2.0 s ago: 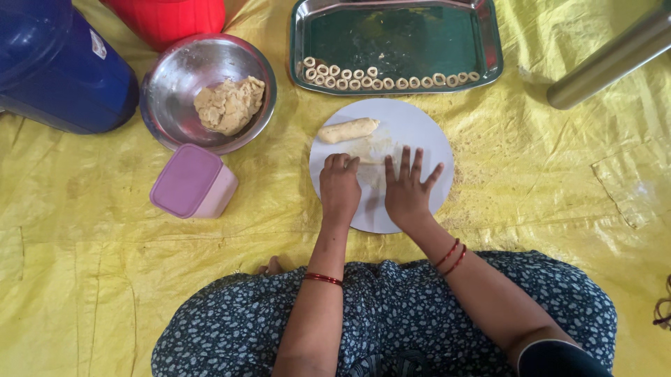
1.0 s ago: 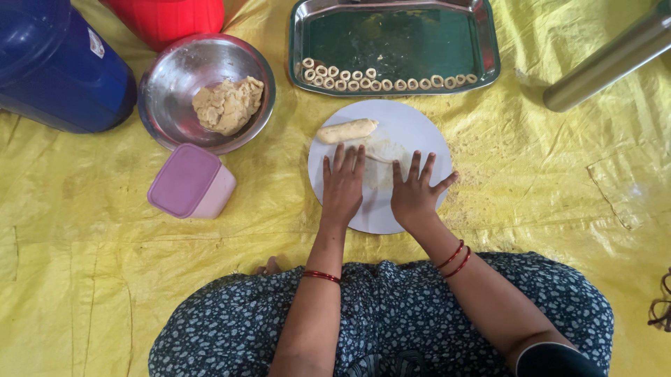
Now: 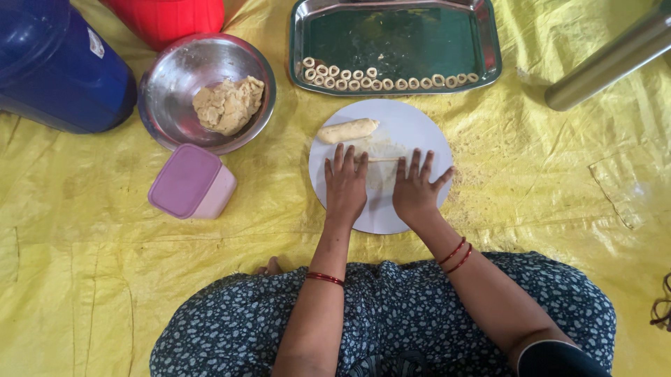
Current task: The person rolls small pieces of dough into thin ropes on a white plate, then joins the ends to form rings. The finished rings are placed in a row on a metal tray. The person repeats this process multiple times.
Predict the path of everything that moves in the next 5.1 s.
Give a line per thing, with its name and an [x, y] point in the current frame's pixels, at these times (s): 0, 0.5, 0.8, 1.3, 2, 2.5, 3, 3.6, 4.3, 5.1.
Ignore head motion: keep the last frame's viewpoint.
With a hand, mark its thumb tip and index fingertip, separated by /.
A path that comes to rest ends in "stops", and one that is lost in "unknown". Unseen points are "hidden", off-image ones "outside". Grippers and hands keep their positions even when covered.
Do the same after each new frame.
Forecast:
thin dough rope / ring: [381, 159] [380, 159] [385, 159] [387, 161] [382, 161] [382, 159] [381, 160] [374, 157] [367, 172] [368, 175]
right hand: [404, 185]/[406, 159] [402, 178]/[404, 151] [402, 182]/[407, 157] [406, 165]/[408, 160] [415, 156]/[412, 147] [414, 180]/[403, 153] [413, 179]/[402, 152] [400, 181]/[389, 156] [383, 187]/[383, 163] [385, 190]/[380, 165]

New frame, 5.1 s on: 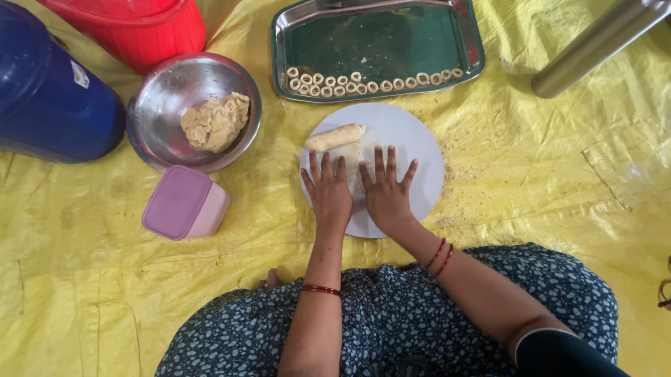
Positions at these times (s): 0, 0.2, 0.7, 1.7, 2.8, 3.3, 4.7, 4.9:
thin dough rope / ring: [353, 178] [362, 171] [361, 168] [358, 174] [353, 162] hidden [354, 169] [360, 168]
right hand: [372, 191]/[364, 167] [382, 188]/[374, 163] [387, 186]/[380, 159] [366, 197]/[362, 167] [361, 188]/[363, 159] [349, 202]/[361, 165] [377, 183]/[363, 159] [383, 171]/[371, 152]

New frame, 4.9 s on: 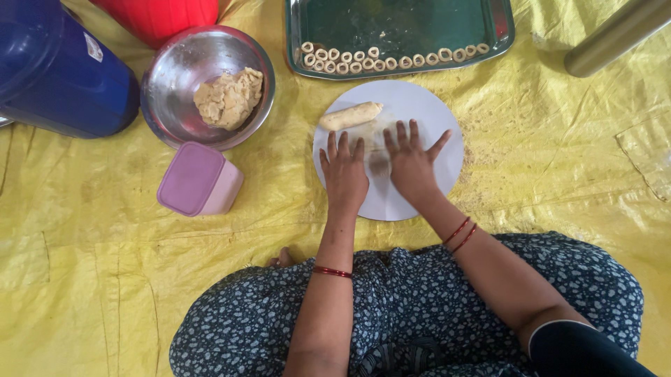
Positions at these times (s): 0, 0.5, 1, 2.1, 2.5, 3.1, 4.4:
thin dough rope / ring: [374, 150] [378, 150] [374, 154] [374, 150] [377, 156] [378, 163] [384, 164]
left hand: [353, 164]/[359, 141] [376, 161]/[380, 158] [363, 149]/[361, 145] [369, 145]/[368, 139] [372, 156]/[368, 140] [376, 160]/[369, 144] [374, 162]/[372, 146]
right hand: [399, 154]/[387, 133] [394, 154]/[394, 150] [389, 158]/[386, 148] [380, 156]/[381, 146] [383, 158]/[384, 138] [383, 159]/[382, 144] [392, 151]/[385, 141]

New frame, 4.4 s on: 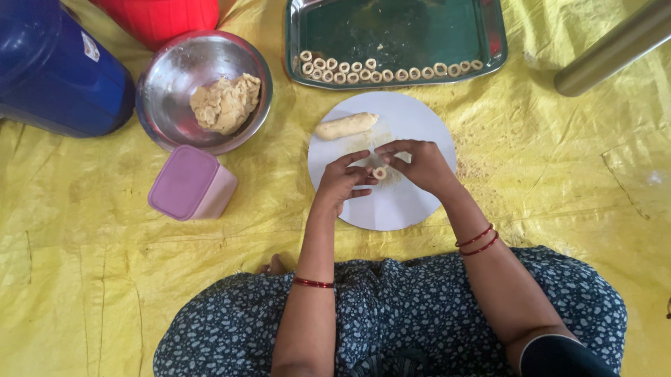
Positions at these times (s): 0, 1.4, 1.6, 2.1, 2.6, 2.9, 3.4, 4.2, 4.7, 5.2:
thin dough rope / ring: [380, 173] [370, 158] [371, 160] [370, 163] [371, 159] [369, 163] [363, 162] [370, 167] stops
right hand: [388, 160]/[381, 149] [377, 163]/[373, 150] [379, 163]/[375, 149] [377, 162]/[375, 152] [374, 160]/[373, 153] [374, 161]/[372, 154] [385, 148]/[383, 142] [376, 166]/[372, 153] stops

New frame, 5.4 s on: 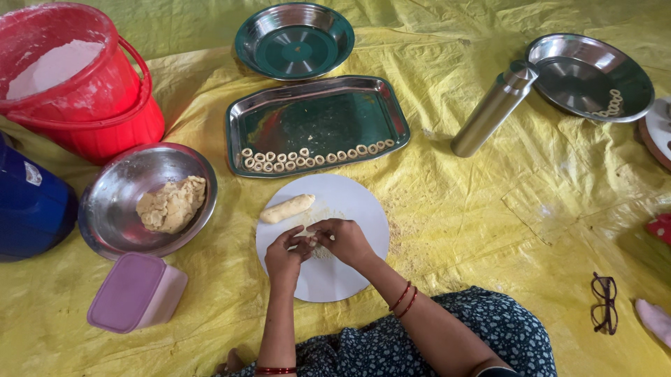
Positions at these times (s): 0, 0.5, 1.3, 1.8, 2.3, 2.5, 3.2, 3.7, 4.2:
thin dough rope / ring: [311, 241] [299, 232] [320, 150] stops
left hand: [308, 241]/[303, 228] [296, 235]/[292, 224] [316, 146]/[316, 140] [313, 149]/[318, 142] [309, 151]/[309, 145] [304, 154]/[311, 146] [322, 155]/[323, 154] [313, 152]/[312, 150] [312, 151]/[312, 152]
right hand: [318, 237]/[312, 228] [337, 221]/[328, 210] [361, 203]/[358, 198] stops

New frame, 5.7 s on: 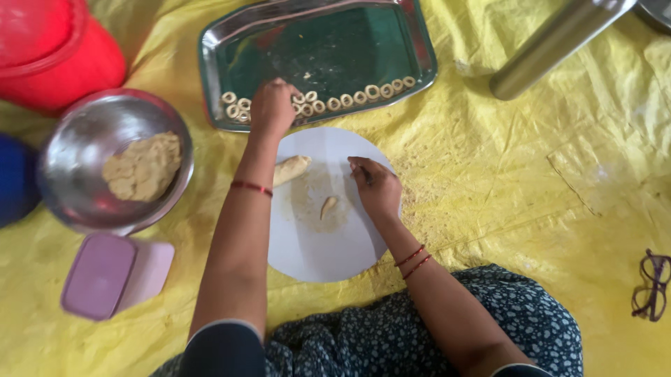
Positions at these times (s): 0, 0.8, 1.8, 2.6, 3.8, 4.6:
small tapered dough piece: [328, 205] [306, 221] hidden hidden [304, 217] [288, 225]
left hand: [283, 102]/[297, 97] [284, 225]/[279, 214] [255, 215]/[254, 197] [263, 216]/[267, 205] [283, 227]/[291, 205] [261, 223]/[272, 203]
right hand: [356, 165]/[353, 159] [311, 218]/[309, 208] [272, 266]/[286, 216] [269, 270]/[286, 217] [330, 217]/[336, 176] [303, 240]/[301, 207]

